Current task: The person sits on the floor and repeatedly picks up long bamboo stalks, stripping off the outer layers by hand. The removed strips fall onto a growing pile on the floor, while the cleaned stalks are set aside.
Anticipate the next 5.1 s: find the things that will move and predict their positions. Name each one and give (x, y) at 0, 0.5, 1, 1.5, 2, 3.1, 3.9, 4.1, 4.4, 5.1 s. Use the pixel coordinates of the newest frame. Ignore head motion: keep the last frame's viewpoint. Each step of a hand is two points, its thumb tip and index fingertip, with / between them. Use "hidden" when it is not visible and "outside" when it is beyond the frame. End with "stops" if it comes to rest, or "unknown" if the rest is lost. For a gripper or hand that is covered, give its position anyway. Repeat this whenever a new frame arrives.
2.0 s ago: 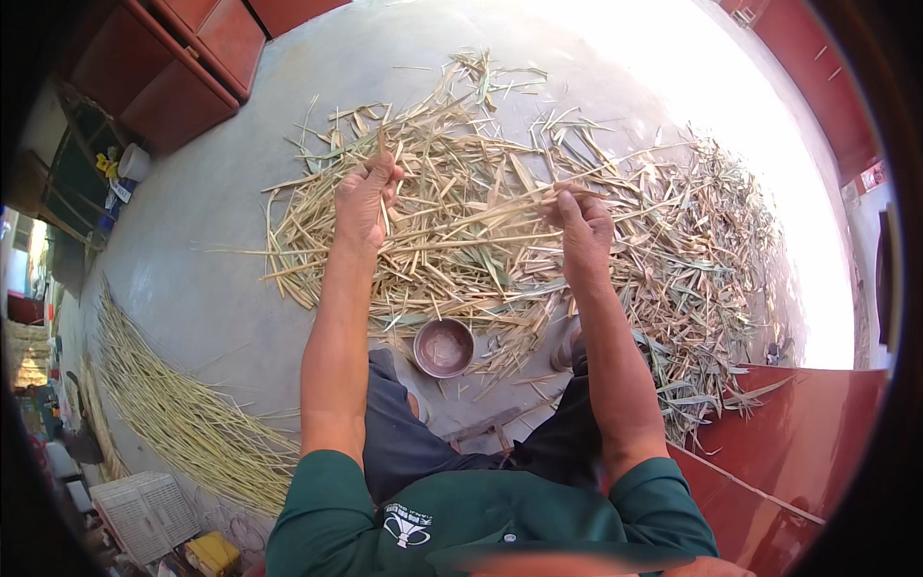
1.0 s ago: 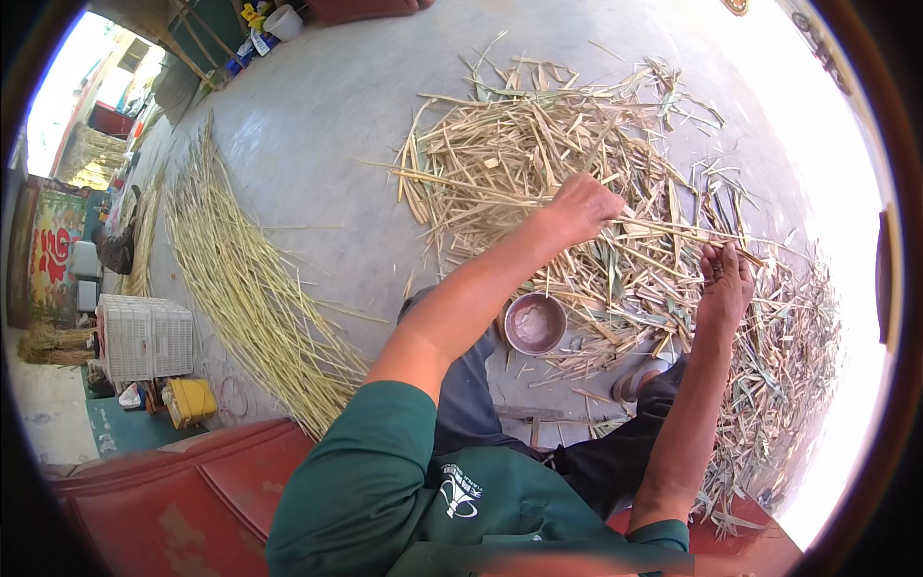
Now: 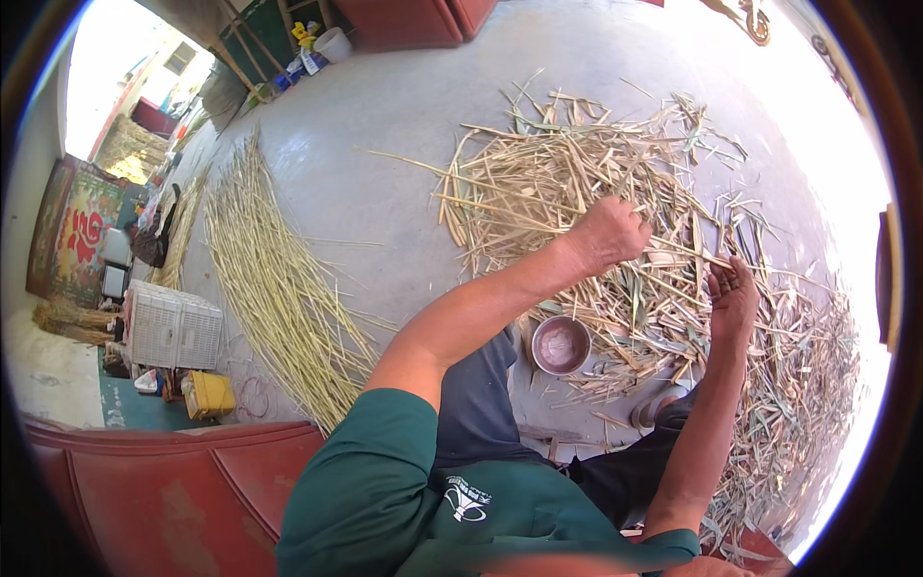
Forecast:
thin bamboo stalk: (591, 226) (416, 240) hidden hidden hidden hidden hidden hidden hidden hidden
long bamboo stalk with leafy tip: hidden hidden hidden (638, 276) (640, 279) (695, 272) (734, 277) (724, 271) (734, 263) (701, 250)
left hand: (621, 239)/(624, 237) (375, 245)/(376, 244) (295, 383)/(297, 383) (371, 406)/(363, 402) (372, 385)/(370, 377) (559, 187)/(557, 173) (690, 211)/(677, 208) (699, 233)/(693, 201) (679, 244)/(670, 236) (693, 219)/(689, 206)
right hand: (741, 261)/(732, 259) (713, 258)/(706, 258) (647, 294)/(650, 299) (640, 292)/(637, 294) (653, 277)/(650, 280) (768, 283)/(760, 293) (762, 279)/(753, 284) (748, 268)/(738, 275) (755, 264)/(748, 261) (739, 254)/(727, 260)

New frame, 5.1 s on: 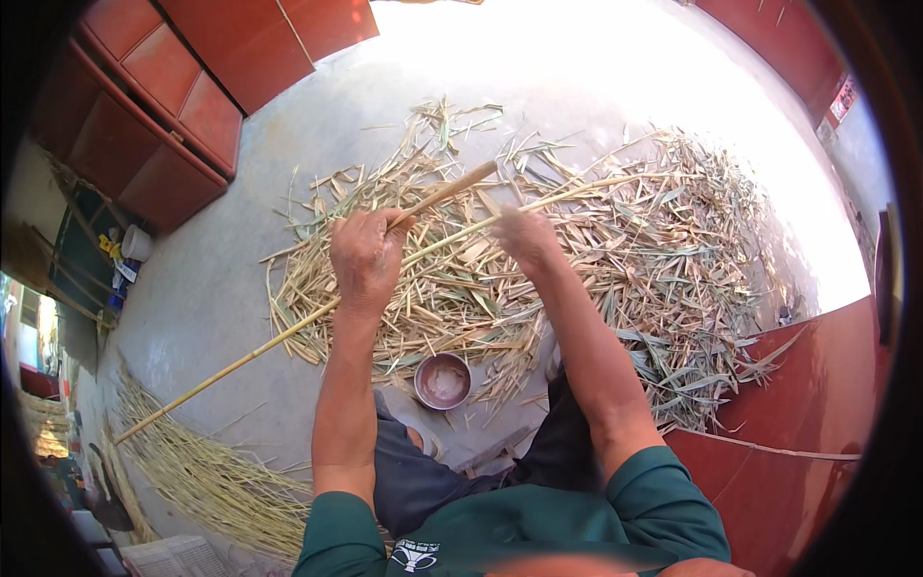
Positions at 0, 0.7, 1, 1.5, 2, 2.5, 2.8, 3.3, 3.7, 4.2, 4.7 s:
long bamboo stalk with leafy tip: (469, 231) (507, 215) (493, 225) (488, 223) (505, 218) (509, 219) (500, 219) (472, 224) (466, 231) (460, 234) (464, 226)
left hand: (418, 226)/(406, 220) (421, 244)/(408, 232) (470, 246)/(457, 227) (471, 239)/(459, 231) (439, 249)/(430, 233) (451, 203)/(439, 192) (504, 244)/(502, 226) (375, 264)/(369, 251) (429, 254)/(427, 249) (361, 208)/(362, 212) (465, 242)/(458, 230)
right hand: (505, 204)/(499, 217) (516, 199)/(509, 208) (491, 214)/(485, 221) (509, 207)/(499, 213) (563, 189)/(553, 198) (542, 198)/(536, 209) (509, 204)/(499, 212) (538, 192)/(533, 204) (511, 206)/(508, 210) (526, 203)/(521, 202) (524, 203)/(518, 201)

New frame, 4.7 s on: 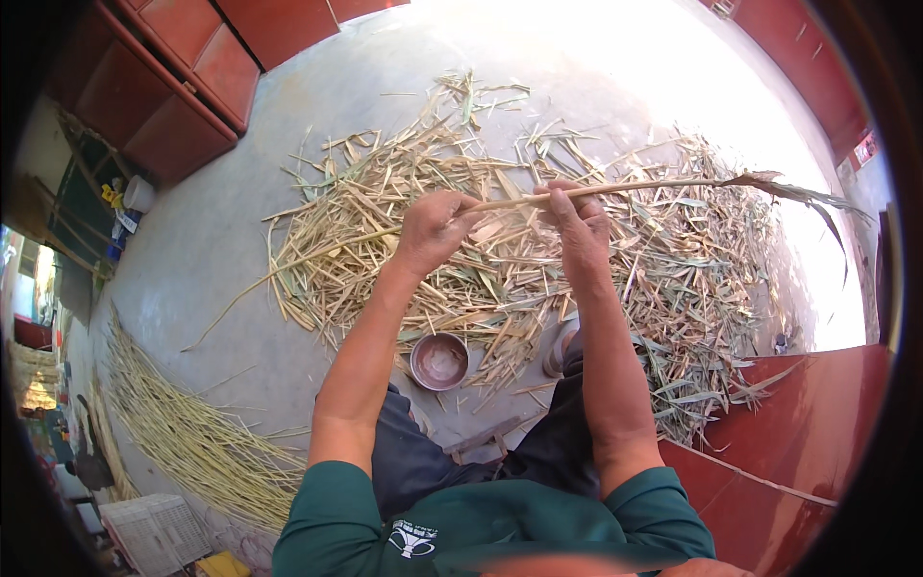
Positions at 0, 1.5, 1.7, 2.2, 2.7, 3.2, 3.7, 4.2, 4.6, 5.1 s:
long bamboo stalk with leafy tip: (487, 206) (526, 216) (512, 212) (507, 205) (511, 206) (489, 209) (489, 207) (489, 218) stops
left hand: (486, 223)/(479, 210) (458, 180)/(446, 173) (514, 213)/(503, 192) (447, 222)/(444, 213) (459, 211)/(456, 205) (461, 194)/(443, 176) (460, 221)/(457, 218) (431, 183)/(427, 186) (503, 217)/(495, 202) (489, 231)/(479, 226)
right hand: (554, 191)/(547, 188) (564, 195)/(556, 203) (550, 199)/(539, 202) (571, 190)/(561, 197) (557, 193)/(543, 199) (554, 196)/(543, 203) (555, 199)/(549, 189) (555, 198)/(544, 204) (539, 204)/(530, 202) (555, 203)/(546, 208)

